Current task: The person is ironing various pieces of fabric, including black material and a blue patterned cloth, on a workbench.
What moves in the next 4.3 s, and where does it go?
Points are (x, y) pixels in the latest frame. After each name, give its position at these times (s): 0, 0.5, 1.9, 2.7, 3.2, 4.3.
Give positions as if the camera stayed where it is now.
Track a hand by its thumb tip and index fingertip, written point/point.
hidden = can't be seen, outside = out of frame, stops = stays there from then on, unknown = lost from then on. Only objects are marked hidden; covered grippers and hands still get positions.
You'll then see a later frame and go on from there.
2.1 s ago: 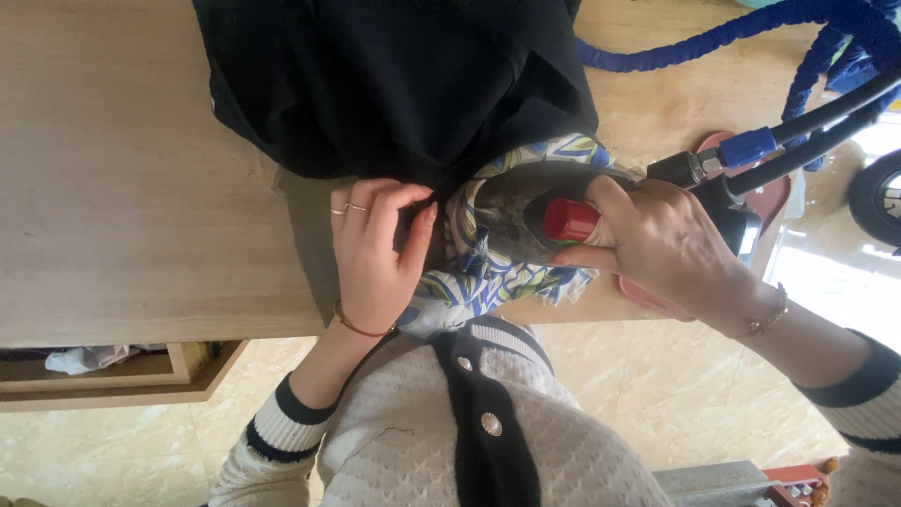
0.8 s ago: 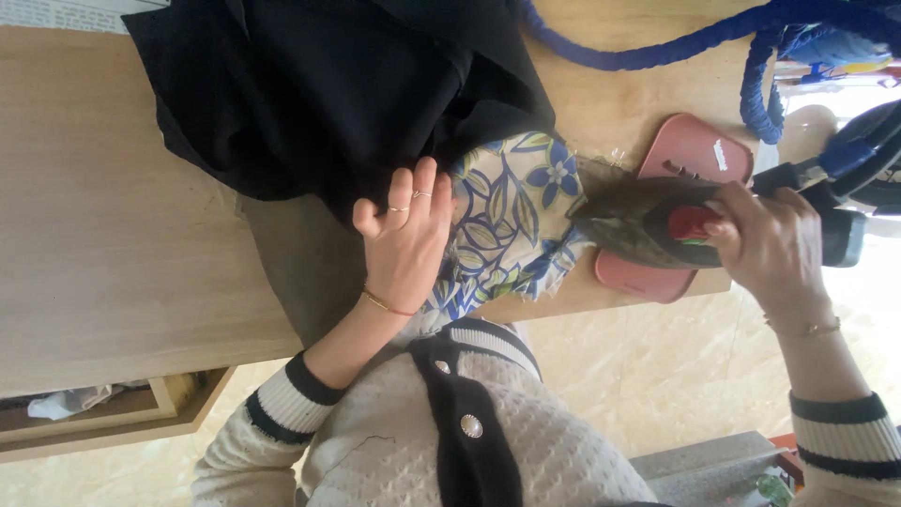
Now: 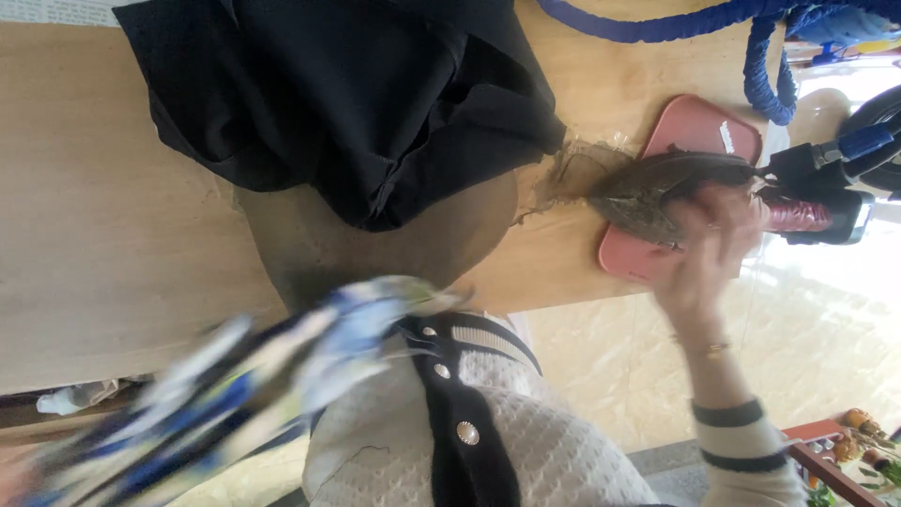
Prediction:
blue floral patterned cloth: (246, 394) (86, 240) (86, 240) (86, 240) (86, 240) (396, 371)
left hand: (93, 481)/(159, 494) (356, 250)/(351, 225) (433, 256)/(430, 216) (459, 297)/(455, 245) (141, 232)/(91, 198) (389, 397)/(392, 377)
right hand: (676, 242)/(676, 210) (472, 302)/(470, 251) (499, 311)/(514, 255) (489, 324)/(492, 273) (476, 342)/(474, 294) (542, 363)/(533, 343)

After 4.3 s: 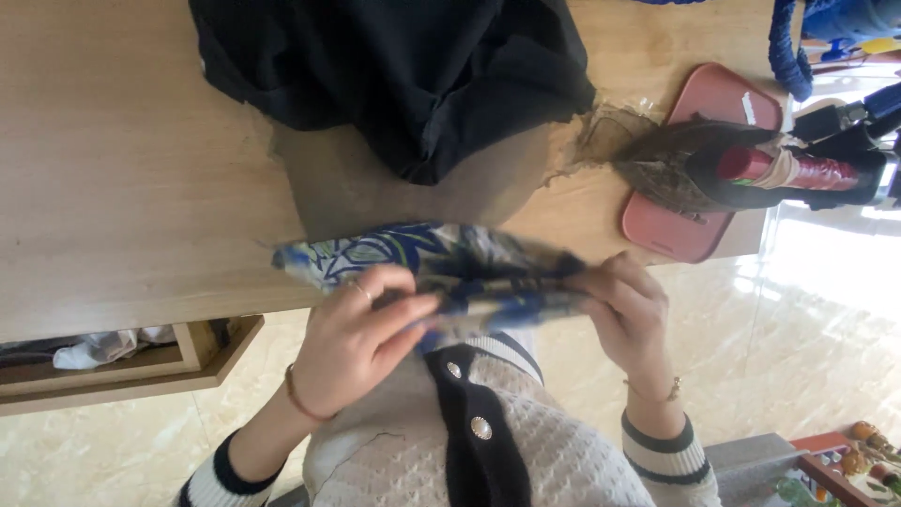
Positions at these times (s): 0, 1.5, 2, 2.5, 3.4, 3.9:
steam iron with red handle: (711, 166) (711, 166) (712, 167) (556, 154) stops
blue floral patterned cloth: (443, 279) (518, 186) (502, 186) (489, 213) stops
left hand: (427, 323)/(430, 303) (433, 167)/(424, 167) (426, 170)/(409, 163) (418, 160)/(412, 150) (398, 161)/(396, 149) (401, 159)/(394, 146)
right hand: (579, 295)/(568, 279) (677, 170)/(722, 100) (734, 200)/(747, 131) (548, 186)/(566, 136) (551, 208)/(572, 135) (546, 192)/(579, 152)

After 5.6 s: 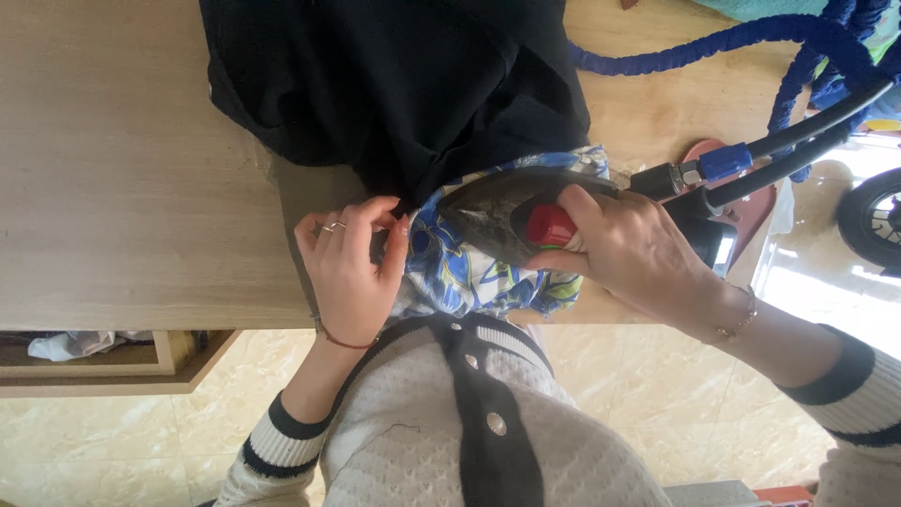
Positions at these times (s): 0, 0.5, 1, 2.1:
steam iron with red handle: (543, 218) (544, 220) (629, 235) (709, 265)
blue floral patterned cloth: (473, 268) (473, 268) (484, 249) (75, 293)
left hand: (401, 216)/(395, 204) (406, 246)/(387, 232) (407, 256)/(387, 240) outside
right hand: (532, 267)/(573, 217) (535, 266)/(570, 216) (630, 240)/(662, 215) (549, 289)/(569, 230)

